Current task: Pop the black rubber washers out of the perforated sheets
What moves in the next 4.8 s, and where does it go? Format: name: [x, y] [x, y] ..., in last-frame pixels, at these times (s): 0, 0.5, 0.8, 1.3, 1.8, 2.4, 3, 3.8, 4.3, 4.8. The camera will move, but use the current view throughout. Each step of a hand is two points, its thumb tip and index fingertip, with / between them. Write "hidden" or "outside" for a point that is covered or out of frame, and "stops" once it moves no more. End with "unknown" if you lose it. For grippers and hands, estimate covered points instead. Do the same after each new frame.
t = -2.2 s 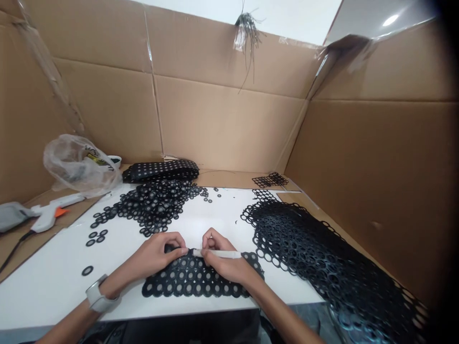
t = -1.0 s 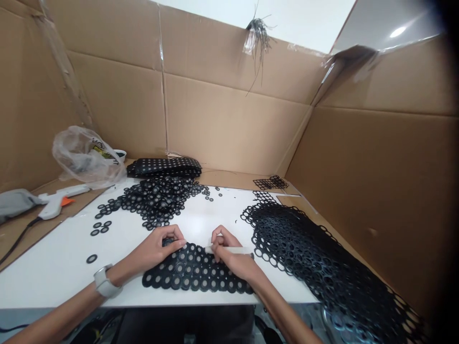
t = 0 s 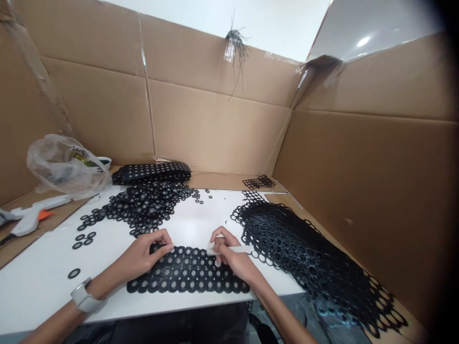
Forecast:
white pen-shaped tool: [229, 250] [232, 251] [229, 257] [240, 255] [244, 254] [251, 256] [255, 255] [255, 261] [259, 265] [261, 268]
left hand: [173, 242]/[168, 250] [201, 245]/[198, 252] [206, 247]/[202, 255] [207, 247]/[201, 256] [219, 256]/[214, 253] [220, 250]/[212, 257] [217, 249]/[214, 256] [222, 246]/[220, 254] [229, 249]/[226, 250] [228, 249]/[224, 252]
right hand: [216, 246]/[214, 243] [220, 247]/[217, 247] [214, 250]/[213, 250] [223, 248]/[223, 248] [228, 249]/[227, 241] [235, 251]/[233, 245] [237, 250]/[237, 244] [238, 251]/[239, 247] [242, 254]/[242, 249] [242, 257]/[245, 252]

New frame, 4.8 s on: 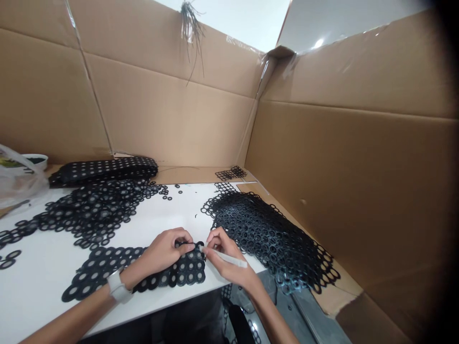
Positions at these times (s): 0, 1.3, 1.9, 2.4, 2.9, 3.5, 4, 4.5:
black rubber washer sheet: [143, 270] [142, 270] [142, 269] [143, 269] [141, 269] [139, 268] [160, 269] [158, 270]
white pen-shaped tool: [225, 257] [230, 254] [229, 253] [217, 257] [225, 257] [232, 256] [231, 255] [207, 241]
left hand: [194, 244]/[192, 247] [192, 240]/[198, 240] [200, 240]/[200, 239] [198, 239]/[198, 244] [198, 239]/[194, 241] [198, 241]/[195, 243] [153, 229]/[159, 234] [120, 262]/[118, 265]
right hand: [207, 249]/[210, 244] [213, 244]/[215, 240] [212, 243]/[216, 240] [204, 247]/[205, 244] [208, 245]/[212, 243] [216, 238]/[217, 254] [211, 250]/[223, 247] [196, 226]/[184, 240]

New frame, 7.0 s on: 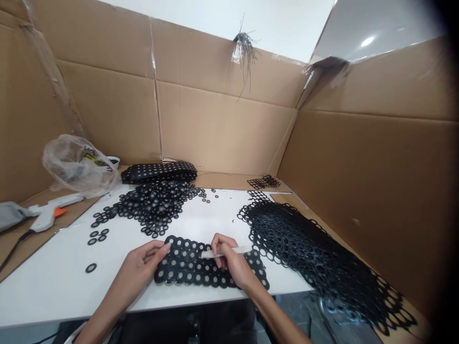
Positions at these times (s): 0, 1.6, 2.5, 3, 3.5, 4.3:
black rubber washer sheet: [208, 266] [202, 267] [200, 267] [197, 265] [203, 272] [197, 274]
white pen-shaped tool: [225, 252] [241, 259] [248, 259] [241, 263] [247, 260] [246, 264]
left hand: [172, 245]/[169, 255] [161, 247]/[159, 244] [155, 246]/[154, 243] unknown
right hand: [218, 250]/[216, 254] [233, 253]/[229, 259] [240, 255]/[236, 259] [230, 258]/[223, 261] [239, 253]/[235, 260] [237, 259]/[231, 264]

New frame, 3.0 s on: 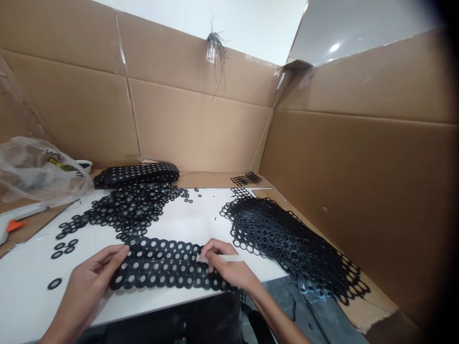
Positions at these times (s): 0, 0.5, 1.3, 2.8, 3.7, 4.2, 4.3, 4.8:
white pen-shaped tool: [219, 258] [226, 255] [225, 259] [247, 262] [249, 267] [253, 269] [253, 269] [243, 276]
right hand: [209, 254]/[203, 258] [218, 248]/[214, 256] [217, 255]/[211, 261] [236, 258]/[230, 262] [235, 258]/[235, 256] [237, 256]/[238, 257] [239, 256]/[239, 257] [231, 263]/[231, 263]

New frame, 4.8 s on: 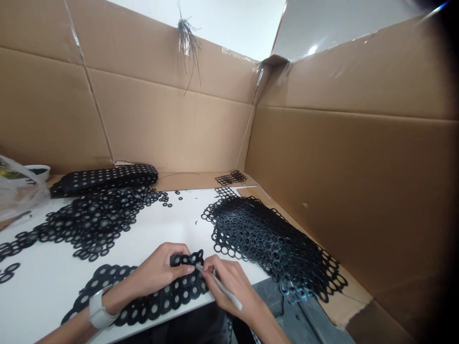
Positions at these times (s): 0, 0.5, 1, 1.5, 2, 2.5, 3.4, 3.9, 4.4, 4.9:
black rubber washer sheet: [143, 291] [142, 291] [143, 290] [143, 292] [153, 299] [160, 298] [158, 293] [155, 295] [155, 293] [149, 295]
white pen-shaped tool: [220, 286] [236, 276] [228, 282] [236, 271] [225, 267] [233, 257] [138, 294] [145, 289] [147, 292] [156, 284]
left hand: [196, 265]/[190, 267] [197, 263]/[194, 266] [200, 262]/[190, 268] [200, 262]/[198, 266] [111, 258]/[123, 254] [85, 325]/[94, 300] [98, 294]/[92, 311] [90, 298]/[88, 311] [89, 299]/[86, 312] [87, 297]/[82, 314]
right hand: [208, 272]/[208, 272] [223, 259]/[224, 261] [213, 267]/[214, 269] [217, 262]/[225, 270] [210, 264]/[221, 263] [214, 256]/[229, 252] [127, 295]/[119, 304] [131, 290]/[123, 300] [133, 289]/[127, 301] [140, 288]/[132, 296]

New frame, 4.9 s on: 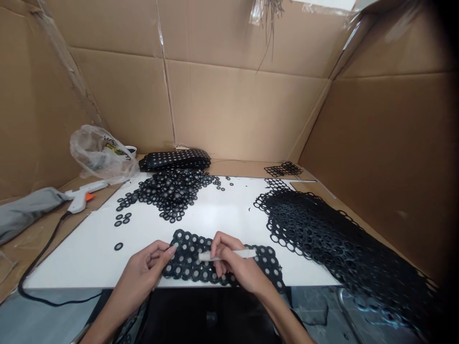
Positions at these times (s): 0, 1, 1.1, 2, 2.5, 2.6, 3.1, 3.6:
black rubber washer sheet: [220, 261] [216, 259] [215, 260] [210, 261] [210, 260] [213, 259] stops
white pen-shaped tool: [227, 254] [231, 257] [234, 255] [235, 262] [230, 263] [230, 262] [233, 262] [245, 259]
left hand: [177, 248]/[172, 258] [170, 246]/[166, 257] [169, 247]/[166, 256] [165, 250]/[161, 257] [167, 244]/[164, 246] [168, 241]/[174, 238] [203, 257]/[198, 262] [207, 252]/[185, 290]
right hand: [214, 254]/[210, 258] [220, 253]/[217, 259] [225, 250]/[221, 257] [223, 259]/[217, 265] [219, 258]/[212, 263] [220, 257]/[213, 262] [222, 254]/[215, 259] [235, 251]/[229, 259]

